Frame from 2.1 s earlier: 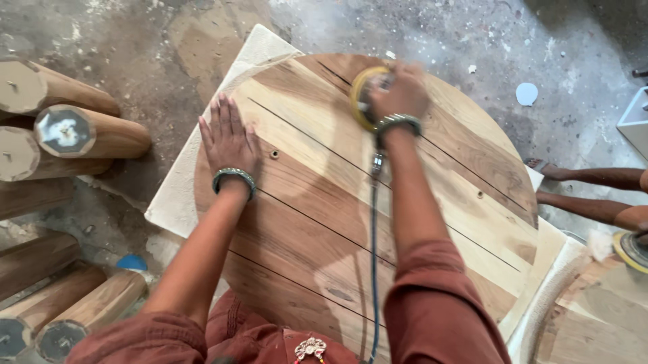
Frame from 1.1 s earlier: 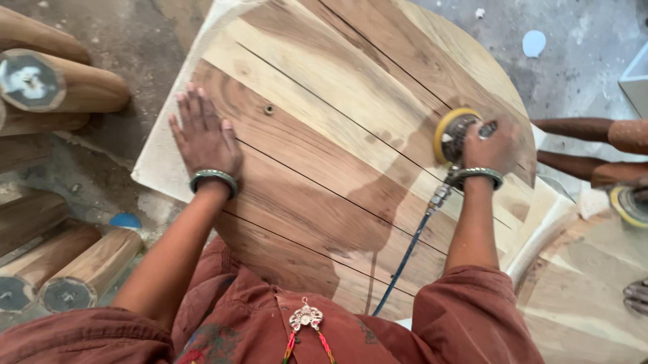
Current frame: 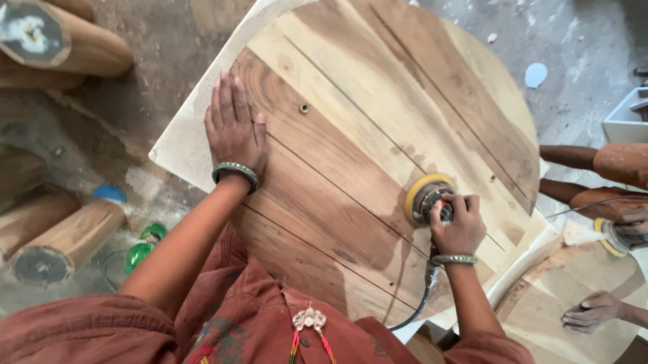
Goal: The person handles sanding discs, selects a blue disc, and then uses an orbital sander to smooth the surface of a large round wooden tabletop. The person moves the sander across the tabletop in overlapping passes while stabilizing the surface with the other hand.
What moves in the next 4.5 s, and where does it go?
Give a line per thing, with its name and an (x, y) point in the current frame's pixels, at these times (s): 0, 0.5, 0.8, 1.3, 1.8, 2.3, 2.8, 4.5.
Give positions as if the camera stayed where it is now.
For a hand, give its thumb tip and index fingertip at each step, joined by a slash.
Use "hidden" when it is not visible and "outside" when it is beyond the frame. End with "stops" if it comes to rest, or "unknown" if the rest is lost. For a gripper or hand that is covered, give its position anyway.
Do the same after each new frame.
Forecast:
yellow-rimmed orbital sander with blue air hose: (432, 200) (350, 42) (307, 28) (481, 190) (387, 115) (455, 167) (371, 122) (460, 139)
left hand: (261, 116)/(235, 77) (265, 117)/(239, 80) (267, 117)/(237, 81) (249, 118)/(222, 81) (425, 137)/(429, 119) (499, 206)/(488, 200) (420, 137)/(414, 135) (288, 98)/(276, 58)
right hand: (438, 198)/(445, 196) (351, 33)/(361, 21) (314, 13)/(322, 2) (502, 177)/(510, 180) (373, 106)/(382, 90) (457, 167)/(457, 155) (356, 109)/(358, 98) (468, 128)/(471, 137)

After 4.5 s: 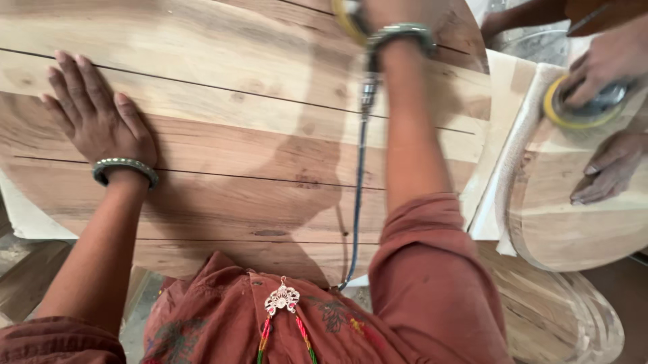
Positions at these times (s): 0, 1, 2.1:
yellow-rimmed orbital sander with blue air hose: (369, 12) (449, 58) (474, 70)
right hand: outside/(382, 1) (463, 34)/(485, 35) (495, 57)/(505, 52)

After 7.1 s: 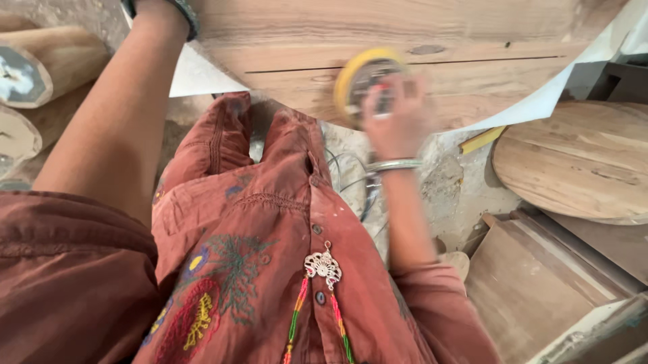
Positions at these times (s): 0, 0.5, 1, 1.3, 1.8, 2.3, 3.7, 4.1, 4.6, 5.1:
yellow-rimmed orbital sander with blue air hose: (373, 89) (435, 61) (342, 17) (322, 44) outside outside (350, 40) (529, 29) (375, 11) outside
right hand: (381, 91)/(391, 85) (458, 53)/(465, 47) (350, 19)/(359, 7) (335, 51)/(342, 40) (300, 26)/(303, 11) outside (315, 88)/(314, 66) (537, 35)/(552, 18) (335, 58)/(337, 30) outside

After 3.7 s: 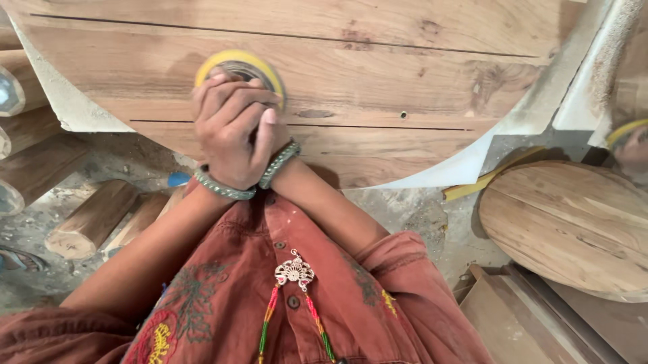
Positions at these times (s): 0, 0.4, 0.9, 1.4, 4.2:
yellow-rimmed orbital sander with blue air hose: (241, 91) (450, 93) (264, 67) (508, 68) outside
left hand: (282, 115)/(283, 109) (515, 149)/(505, 135) (305, 108)/(308, 101) (400, 182)/(417, 162) (151, 79)/(121, 41)
right hand: (222, 129)/(222, 109) (460, 99)/(475, 85) (240, 105)/(242, 79) (522, 62)/(533, 56) outside

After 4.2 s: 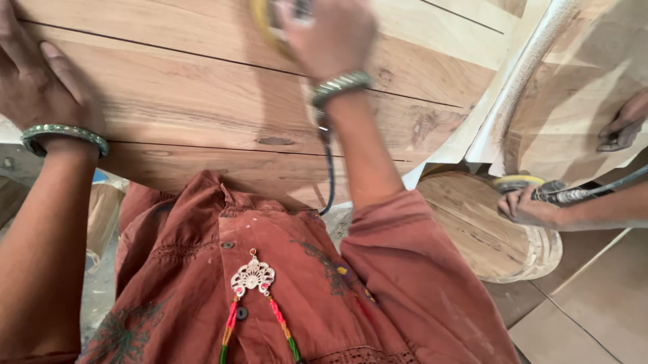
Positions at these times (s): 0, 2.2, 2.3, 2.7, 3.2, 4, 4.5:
yellow-rimmed orbital sander with blue air hose: (290, 14) outside outside outside outside outside outside
left hand: (49, 70)/(5, 20) (135, 62)/(103, 8) (134, 63)/(103, 9) (136, 70)/(105, 16) (125, 72)/(93, 19) (132, 64)/(99, 9) (67, 46)/outside
right hand: (288, 5)/(314, 13) outside outside outside outside outside outside

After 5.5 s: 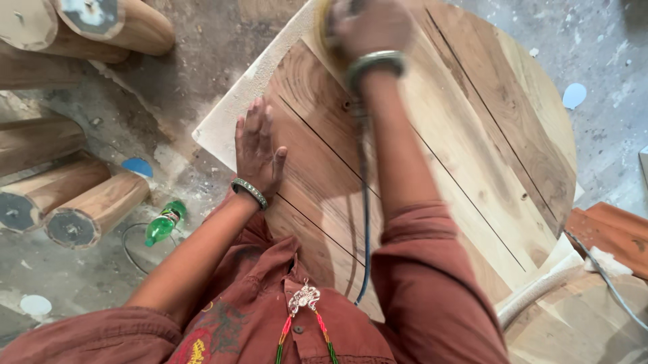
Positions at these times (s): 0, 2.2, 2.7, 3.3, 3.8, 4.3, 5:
yellow-rimmed orbital sander with blue air hose: (346, 25) (508, 227) (492, 214) (473, 198) (512, 224) (528, 257) (423, 132)
left hand: (286, 144)/(267, 106) (312, 147)/(308, 113) (311, 150)/(311, 117) (314, 151)/(311, 118) (304, 154)/(309, 122) (313, 157)/(317, 124) (323, 154)/(324, 120)
right hand: (340, 6)/(364, 28) (529, 225)/(542, 229) unknown

